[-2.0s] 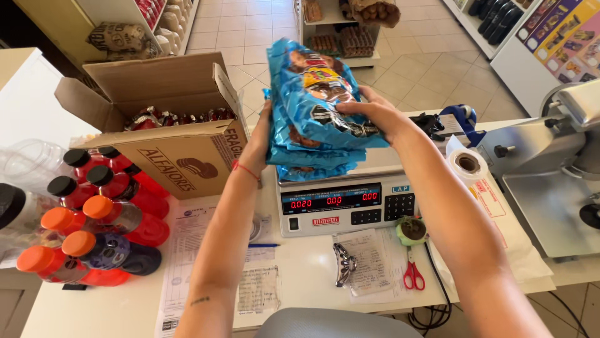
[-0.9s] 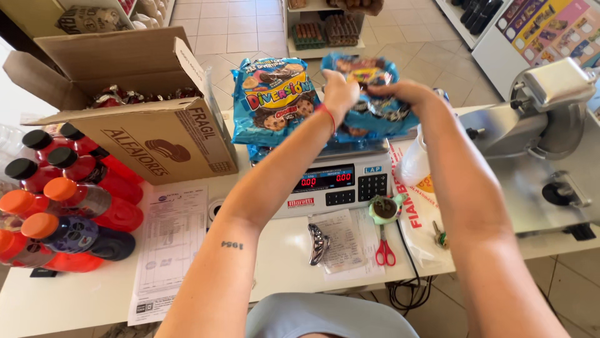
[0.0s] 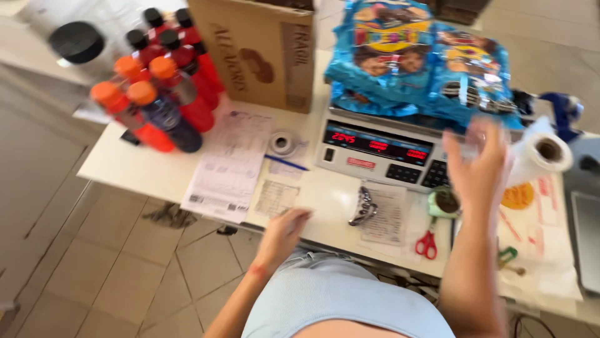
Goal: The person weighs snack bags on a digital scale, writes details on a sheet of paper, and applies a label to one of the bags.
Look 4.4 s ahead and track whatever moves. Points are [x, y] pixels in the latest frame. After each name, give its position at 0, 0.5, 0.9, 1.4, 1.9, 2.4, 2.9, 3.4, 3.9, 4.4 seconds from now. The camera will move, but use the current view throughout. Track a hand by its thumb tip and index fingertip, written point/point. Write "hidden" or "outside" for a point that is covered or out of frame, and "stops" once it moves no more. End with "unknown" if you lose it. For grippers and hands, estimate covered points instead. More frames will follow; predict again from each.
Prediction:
blue pen: [286, 162] [286, 162] [275, 160] [247, 147] [243, 150] [257, 159] [242, 161] [246, 171] stops
roll of white labels: [282, 143] [282, 143] [282, 143] [282, 143] [282, 143] [282, 143] [282, 143] [282, 143] [272, 128] [268, 117]
left hand: [306, 220]/[312, 214] [202, 203]/[211, 199] [174, 178]/[181, 175] [181, 165]/[190, 165] [219, 161]/[213, 136] [223, 158]/[218, 133] [224, 160]/[221, 134] [231, 150]/[240, 138] [262, 132]/[270, 133] [261, 136]/[270, 132]
right hand: [449, 133]/[469, 125] [295, 200]/[297, 195] [279, 165]/[281, 164] [247, 153]/[248, 148] [241, 154]/[244, 159] [240, 141]/[238, 136] [233, 141]/[227, 136] [283, 157]/[274, 132] [284, 170]/[289, 167] [283, 181]/[289, 179]

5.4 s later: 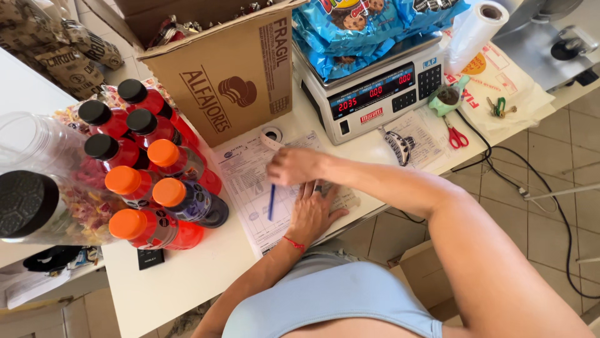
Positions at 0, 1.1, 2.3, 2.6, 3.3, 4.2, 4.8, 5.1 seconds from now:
blue pen: [272, 198] [363, 174] [364, 174] [364, 174] [358, 171] [359, 171] [358, 172] [362, 167]
left hand: [348, 213]/[339, 185] [340, 203]/[331, 180] [339, 203]/[330, 180] [339, 202]/[331, 179] [339, 203]/[326, 176] stops
right hand: [274, 172]/[278, 174] [343, 173]/[339, 177] [343, 173]/[342, 177] [343, 172]/[342, 178] [334, 171]/[335, 176] [336, 170]/[336, 176] [339, 169]/[337, 174] [337, 165]/[333, 167]

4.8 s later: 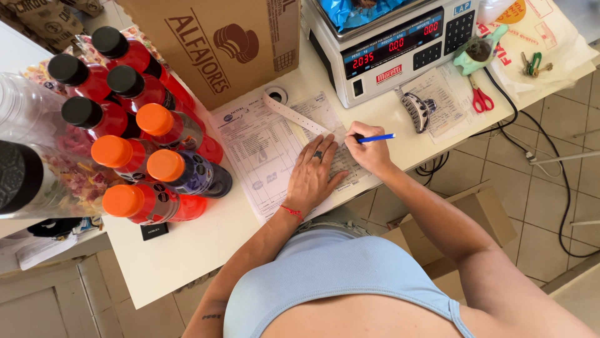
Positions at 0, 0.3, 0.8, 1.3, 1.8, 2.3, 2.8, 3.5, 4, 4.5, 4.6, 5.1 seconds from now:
blue pen: [371, 139] [375, 134] [365, 137] [365, 136] [365, 137] [370, 133] [359, 133] [360, 132] [360, 133] [364, 128] [356, 130] [353, 130]
left hand: [348, 173]/[336, 145] [348, 172]/[335, 144] [347, 170]/[331, 142] [347, 170]/[331, 142] [347, 169]/[332, 142] [347, 170]/[329, 141] [345, 170]/[329, 140] [345, 169]/[329, 140] [344, 168]/[328, 140] stops
right hand: [349, 136]/[347, 141] [348, 131]/[344, 133] [341, 136]/[340, 141] [341, 135]/[341, 141] [342, 134]/[343, 141] [343, 130]/[343, 135] [336, 132]/[333, 136] [338, 132]/[336, 137] [337, 131]/[336, 137] [337, 126]/[336, 131] [332, 129]/[331, 134] [331, 131]/[329, 136]

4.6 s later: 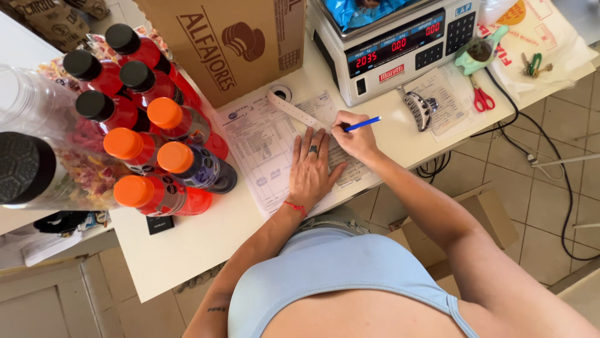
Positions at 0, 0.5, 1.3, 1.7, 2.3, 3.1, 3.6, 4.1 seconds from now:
left hand: [348, 164]/[327, 135] [346, 163]/[326, 135] [346, 162]/[327, 135] [346, 162]/[327, 135] [346, 163]/[327, 134] [347, 163]/[329, 136] [348, 158]/[332, 134] [345, 135]/[335, 127]
right hand: [335, 125]/[333, 130] [334, 127]/[332, 132] [337, 126]/[334, 131] [337, 125]/[335, 131] [338, 123]/[335, 127] [365, 134]/[362, 120] [347, 141]/[347, 137] [340, 127]/[337, 116]

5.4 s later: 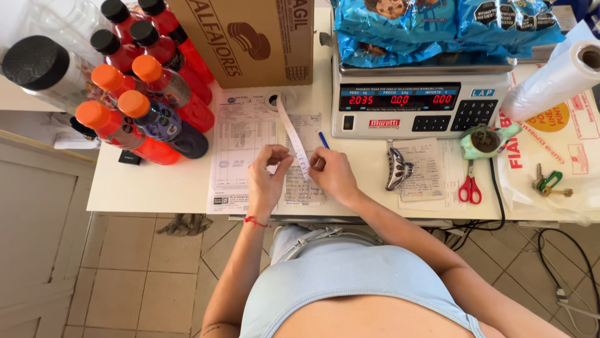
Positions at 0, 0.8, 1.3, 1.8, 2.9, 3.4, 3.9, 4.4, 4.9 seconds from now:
blue Diversión snack bag: [396, 17] [396, 17] outside outside [322, 175] [304, 192] [280, 192] [183, 213] [219, 195]
left hand: [292, 159]/[288, 152] outside outside outside [292, 156]/[284, 154] [248, 185]/[239, 177] [273, 220]/[253, 174] [198, 241]/[160, 211] [240, 212]/[208, 188]
right hand: [308, 170]/[312, 167] outside outside outside [357, 162]/[357, 149] [380, 173]/[376, 173] [329, 144]/[321, 145] [251, 207]/[241, 176] [302, 155]/[302, 149]

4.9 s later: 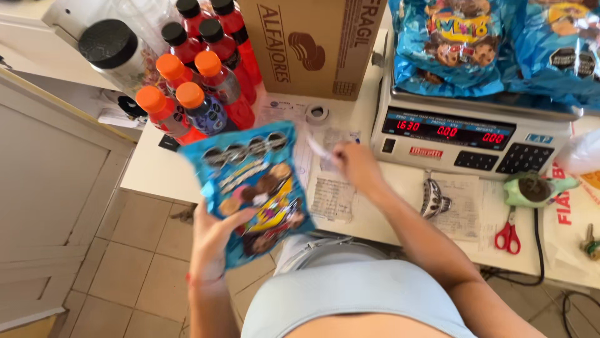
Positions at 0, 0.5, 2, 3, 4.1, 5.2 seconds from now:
blue Diversión snack bag: [251, 192] [280, 178] [297, 171] stops
blue Diversión snack bag: [452, 39] [452, 39] [452, 39] [463, 25] [460, 35] [416, 135]
roll of white labels: [317, 114] [322, 111] [329, 111] [329, 111] [329, 111] hidden
left hand: [268, 213]/[241, 184] [281, 183]/[241, 169] [360, 150]/[363, 148] [436, 53]/[424, 40] [444, 65]/[411, 37] [407, 70]/[401, 78]
right hand: [332, 167]/[334, 161] [341, 169]/[344, 160] [365, 156]/[360, 157] [472, 5]/[474, 11] [481, 57]/[514, 47] [413, 196]/[419, 156]

